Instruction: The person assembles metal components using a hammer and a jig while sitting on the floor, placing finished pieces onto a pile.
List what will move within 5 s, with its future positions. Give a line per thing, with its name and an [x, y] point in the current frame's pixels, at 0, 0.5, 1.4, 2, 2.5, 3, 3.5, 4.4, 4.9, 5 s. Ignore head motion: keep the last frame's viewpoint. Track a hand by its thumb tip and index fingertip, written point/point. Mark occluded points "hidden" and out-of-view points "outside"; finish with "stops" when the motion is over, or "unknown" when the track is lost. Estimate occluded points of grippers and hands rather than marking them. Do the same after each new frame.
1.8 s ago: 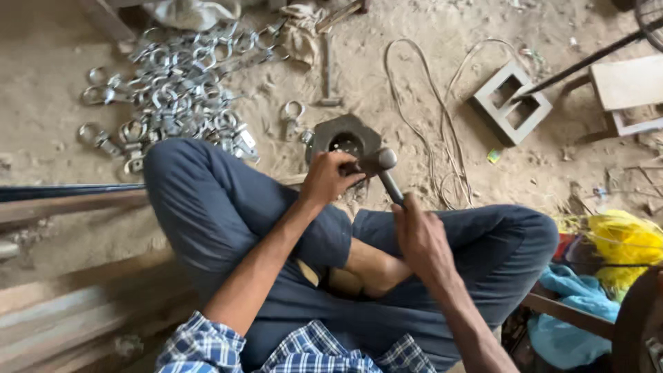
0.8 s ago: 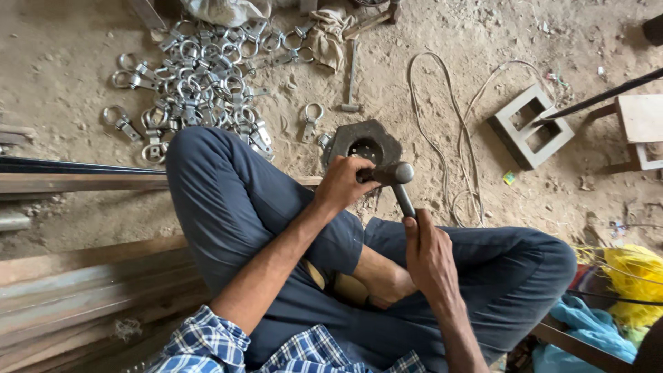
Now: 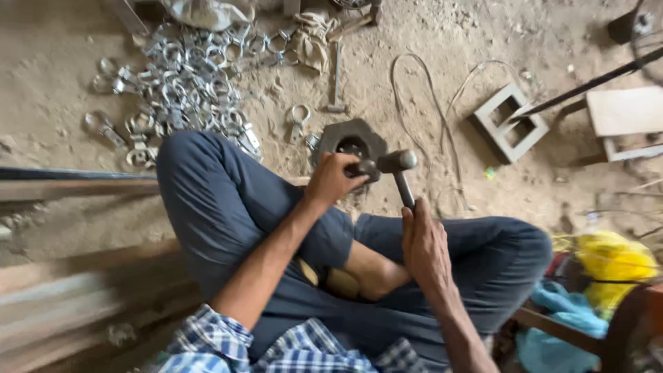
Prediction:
steel hammer: [402, 182] [465, 229] [443, 176] [409, 170] [391, 187] [390, 186] [395, 183] [396, 181] [389, 182] [390, 181]
steel chisel punch with blue paint: [358, 169] [358, 175] [353, 170] [355, 172] [355, 178] [348, 176] [335, 168] [287, 321] [289, 310] [289, 310]
left hand: [371, 187]/[366, 173] [365, 182]/[359, 170] [363, 179]/[354, 163] [368, 183]/[359, 165] [379, 181]/[366, 171] [359, 158]/[348, 187] [320, 134]/[318, 164] [341, 358]/[338, 320] [359, 213]/[352, 198] [363, 195]/[360, 183]
right hand: [405, 220]/[413, 223] [426, 243]/[431, 242] [445, 213]/[451, 208] [411, 203]/[417, 195] [394, 214]/[406, 204] [394, 214]/[407, 201] [400, 211]/[410, 203] [401, 212]/[413, 199] [393, 210]/[405, 199] [395, 208]/[405, 199]

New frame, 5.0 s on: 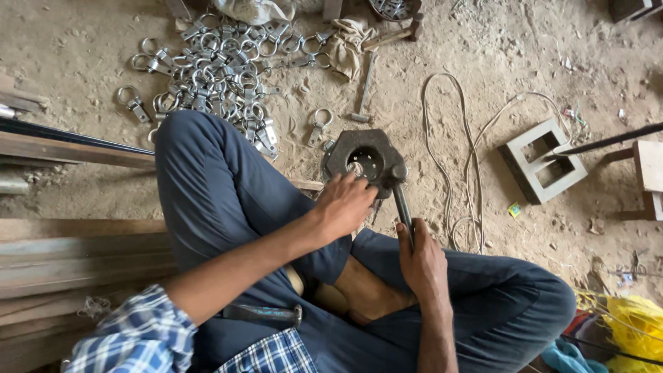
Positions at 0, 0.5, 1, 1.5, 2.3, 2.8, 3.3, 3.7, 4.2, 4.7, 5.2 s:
steel hammer: [401, 199] [401, 200] [402, 200] [414, 196] [413, 196] [417, 190] [395, 191] [400, 185] [395, 190] [450, 196] [442, 199]
left hand: [370, 209]/[369, 195] [368, 202]/[366, 194] [372, 200]/[362, 194] [379, 195]/[374, 181] [369, 184]/[369, 179] [366, 186]/[360, 150] [353, 192]/[348, 132] [357, 197]/[347, 134] [356, 196]/[349, 135] [377, 173]/[377, 178] [372, 185]/[379, 182]
right hand: [400, 228]/[413, 222] [400, 232]/[415, 222] [402, 231]/[414, 224] [412, 224]/[425, 201] [414, 224]/[421, 199] [423, 220]/[426, 193] [412, 212]/[403, 181] [413, 210]/[405, 177] [406, 216]/[404, 186] [443, 228]/[456, 205] [436, 229]/[450, 205]

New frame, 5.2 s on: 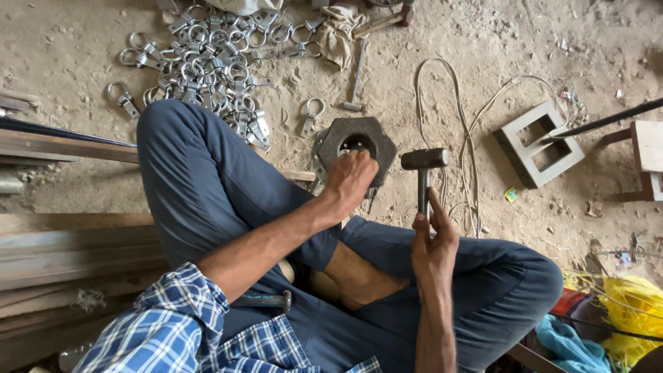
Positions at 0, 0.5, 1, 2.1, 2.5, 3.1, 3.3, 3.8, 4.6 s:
steel hammer: [424, 184] [425, 187] [422, 186] [430, 175] [414, 163] [440, 161] [413, 163] [419, 205] [423, 201]
steel chisel punch with blue paint: [257, 300] [257, 300] [269, 297] [372, 149] [368, 152] [363, 156] [360, 156] [323, 208] [237, 304]
left hand: [356, 174]/[363, 171] [324, 222]/[316, 211] [260, 301]/[270, 286] [378, 169]/[375, 151] [374, 166]/[367, 148] [370, 172]/[365, 151] [369, 173]/[363, 154] [320, 232]/[317, 221] [364, 186]/[358, 181]
right hand: [419, 215]/[432, 190] [421, 218]/[435, 193] [419, 216]/[431, 193] [428, 213]/[439, 190] [417, 203]/[424, 173] [428, 207]/[433, 177] [412, 200]/[421, 174] [419, 226]/[427, 205] [421, 222]/[431, 203]

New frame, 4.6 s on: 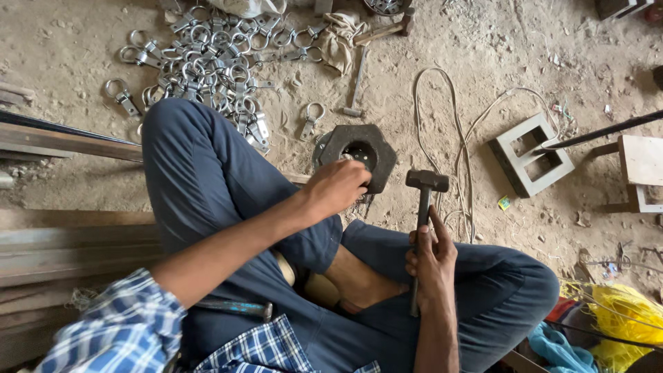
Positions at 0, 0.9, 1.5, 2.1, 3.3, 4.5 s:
steel hammer: [424, 207] [421, 207] [420, 206] [415, 199] [389, 179] [387, 186]
small dark metal bracket: [364, 186] [363, 183] [357, 177] [356, 173] [355, 177] [354, 182]
left hand: [367, 191]/[361, 186] [355, 175]/[361, 168] [360, 182]/[359, 166] [358, 176]/[361, 168] [360, 187]/[355, 152] [350, 192]/[349, 152]
right hand: [423, 228]/[431, 209] [419, 227]/[430, 209] [420, 227]/[429, 208] [413, 219]/[424, 200] [393, 215]/[397, 190] [386, 223]/[394, 195]

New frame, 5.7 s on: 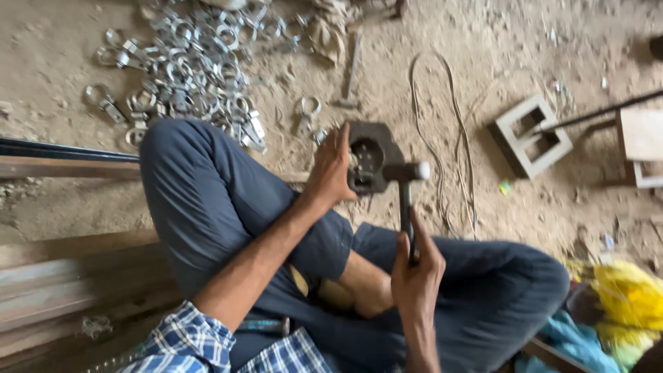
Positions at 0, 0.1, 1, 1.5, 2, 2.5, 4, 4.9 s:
steel hammer: [405, 197] [407, 184] [447, 164] [391, 186] [399, 174] [399, 184] [384, 196] [390, 198]
left hand: [362, 192]/[342, 125] [361, 187]/[336, 122] [358, 187]/[331, 126] [359, 192]/[357, 166] [355, 193]/[358, 163] [357, 196]/[358, 165] [360, 193]/[359, 165] [360, 186]/[359, 170]
right hand: [403, 232]/[416, 209] [407, 220]/[419, 197] [434, 218]/[453, 183] [392, 222]/[399, 195] [401, 216]/[406, 187] [395, 221]/[402, 188] [390, 229]/[396, 202] [390, 233]/[399, 205]

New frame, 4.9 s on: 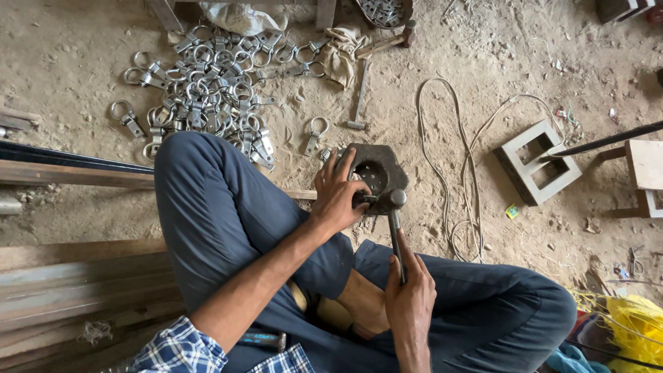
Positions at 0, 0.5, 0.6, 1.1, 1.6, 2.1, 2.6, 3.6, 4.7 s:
steel hammer: [395, 223] [389, 218] [388, 213] [397, 202] [395, 209] [397, 209] [401, 189] [415, 222] [419, 152]
small dark metal bracket: [365, 200] [364, 199] [365, 199] [366, 200] [365, 198] [366, 197] [363, 192] [375, 202] [374, 157]
left hand: [366, 210]/[366, 195] [365, 218]/[365, 193] [366, 219]/[366, 193] [367, 220]/[367, 195] [367, 216]/[361, 190] [370, 219]/[369, 192] [367, 211]/[365, 187] [378, 205]/[378, 192] [373, 171]/[377, 144]
right hand: [394, 258]/[403, 230] [392, 252]/[398, 224] [392, 251]/[397, 222] [400, 239]/[406, 213] [394, 240]/[402, 214] [399, 242]/[404, 217] [411, 228]/[415, 200] [414, 261]/[426, 235] [434, 181]/[433, 155]

